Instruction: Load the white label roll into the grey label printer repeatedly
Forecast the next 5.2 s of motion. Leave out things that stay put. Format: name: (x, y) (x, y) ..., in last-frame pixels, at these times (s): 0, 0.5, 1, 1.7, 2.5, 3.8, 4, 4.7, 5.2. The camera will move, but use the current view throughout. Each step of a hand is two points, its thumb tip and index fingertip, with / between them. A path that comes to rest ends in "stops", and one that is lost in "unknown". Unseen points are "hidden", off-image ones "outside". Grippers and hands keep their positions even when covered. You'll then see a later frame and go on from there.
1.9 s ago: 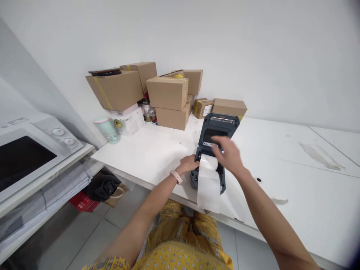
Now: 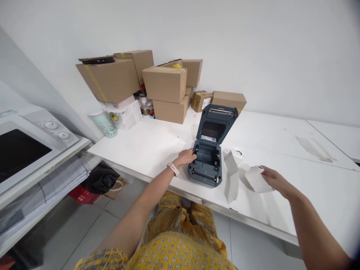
grey label printer: (208, 150) (209, 148) (209, 148) (208, 147) (209, 147) (208, 156) (207, 159) stops
small white label roll: (257, 175) (203, 158) (207, 158) (202, 159) (204, 159) (204, 177) (204, 185) (205, 183) (204, 187)
left hand: (194, 156)/(194, 155) (194, 156)/(195, 155) (195, 156)/(194, 153) (194, 156)/(195, 153) (198, 156)/(195, 153) (203, 184)/(182, 160) (200, 182)/(183, 161) (202, 166)/(189, 152) (209, 183)/(206, 193)
right hand: (256, 175)/(252, 173) (205, 157)/(205, 153) (201, 158)/(201, 158) (200, 174)/(197, 164) (199, 175)/(199, 167) (223, 168)/(218, 157) (216, 181)/(212, 169) (221, 181)/(213, 170) (222, 184)/(216, 170)

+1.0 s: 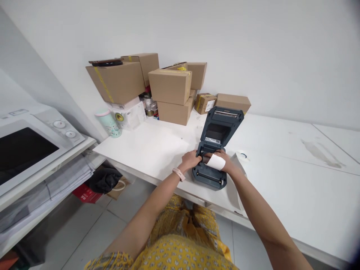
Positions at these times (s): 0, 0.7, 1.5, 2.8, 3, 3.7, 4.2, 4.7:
grey label printer: (214, 149) (213, 149) (213, 148) (213, 158) stops
small white label roll: (213, 160) (208, 160) (209, 160) (209, 178) (210, 187) (210, 185) (209, 189) (208, 189)
left hand: (200, 158)/(198, 154) (199, 157)/(199, 154) (202, 158)/(199, 155) (208, 186)/(187, 161) (206, 184)/(187, 162) (207, 167)/(193, 154) (215, 185)/(211, 194) (202, 183)/(202, 194)
right hand: (205, 160)/(205, 159) (204, 175)/(201, 166) (204, 176)/(203, 169) (229, 170)/(224, 159) (221, 183)/(218, 171) (226, 183)/(218, 172) (228, 186)/(221, 172) (215, 171)/(213, 165)

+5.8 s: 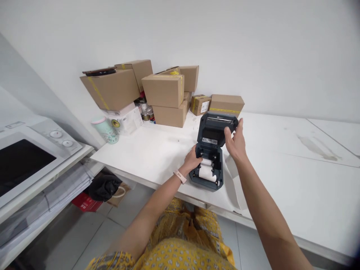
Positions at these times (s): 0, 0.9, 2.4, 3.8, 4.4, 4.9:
large white label roll: (232, 164) (232, 164) (232, 164) (203, 157) stops
small white label roll: (206, 163) (212, 157) (249, 176) stops
left hand: (202, 159)/(199, 144) (194, 159)/(191, 145) (195, 159)/(192, 146) (194, 159)/(193, 146) (194, 159)/(196, 149) (201, 168)/(192, 158)
right hand: (226, 129)/(242, 118) (218, 162)/(216, 154) (237, 156)/(238, 149) (204, 163)/(200, 150) (200, 181)/(198, 169) (198, 187)/(196, 173)

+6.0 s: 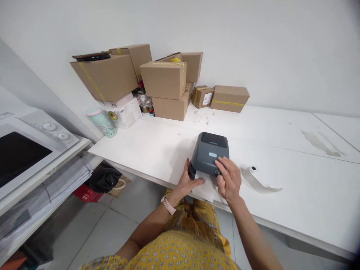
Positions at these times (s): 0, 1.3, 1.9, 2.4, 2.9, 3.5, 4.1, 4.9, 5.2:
left hand: (205, 180)/(188, 158) (204, 188)/(201, 195) (204, 192)/(201, 197) (201, 163)/(194, 154) unknown
right hand: (219, 176)/(216, 161) (222, 182)/(217, 168) (219, 175)/(212, 166) (218, 169)/(226, 160) (218, 167)/(219, 159) (225, 172)/(232, 161) (216, 173)/(211, 164) (226, 180)/(228, 166) (236, 168)/(237, 152)

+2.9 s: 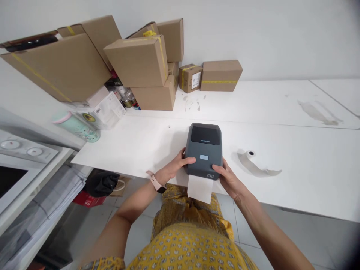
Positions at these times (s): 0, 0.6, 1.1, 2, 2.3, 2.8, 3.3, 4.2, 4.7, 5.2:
grey label printer: (204, 151) (203, 153) (202, 151) (204, 152) (207, 148) (205, 136) stops
large white label roll: (200, 188) (200, 188) (201, 190) (201, 191) (201, 191) (201, 191) (199, 150) (238, 141) (232, 147) (232, 147)
right hand: (213, 163)/(214, 151) (221, 168)/(228, 152) (211, 171)/(205, 161) (222, 177)/(224, 159) (232, 164)/(233, 143) (229, 102)/(247, 83) (200, 154)/(195, 136) (233, 141)/(237, 128) (258, 155)/(253, 148) (247, 165)/(237, 151)

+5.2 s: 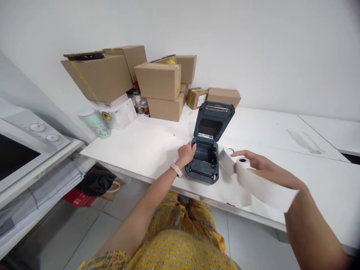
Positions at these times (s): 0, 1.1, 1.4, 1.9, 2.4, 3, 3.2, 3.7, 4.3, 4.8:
grey label printer: (205, 146) (205, 145) (206, 145) (206, 145) (206, 145) (206, 144) (205, 146) (205, 154) stops
small white label roll: (242, 166) (204, 156) (200, 159) (200, 159) (201, 159) (202, 159) (202, 159) (201, 175) (200, 184) (200, 184)
left hand: (195, 145)/(192, 146) (199, 147)/(192, 144) (197, 146)/(192, 146) (197, 146)/(192, 147) (199, 146)/(193, 146) (201, 164)/(190, 149) (200, 178)/(183, 158) (199, 180)/(179, 160) (197, 163)/(186, 151) (190, 175)/(187, 177)
right hand: (239, 167)/(233, 157) (203, 159)/(199, 157) (199, 164)/(194, 160) (199, 178)/(195, 167) (198, 181)/(194, 169) (215, 168)/(211, 160) (240, 118)/(243, 110) (220, 160)/(213, 150) (216, 177)/(208, 166) (218, 182)/(213, 169)

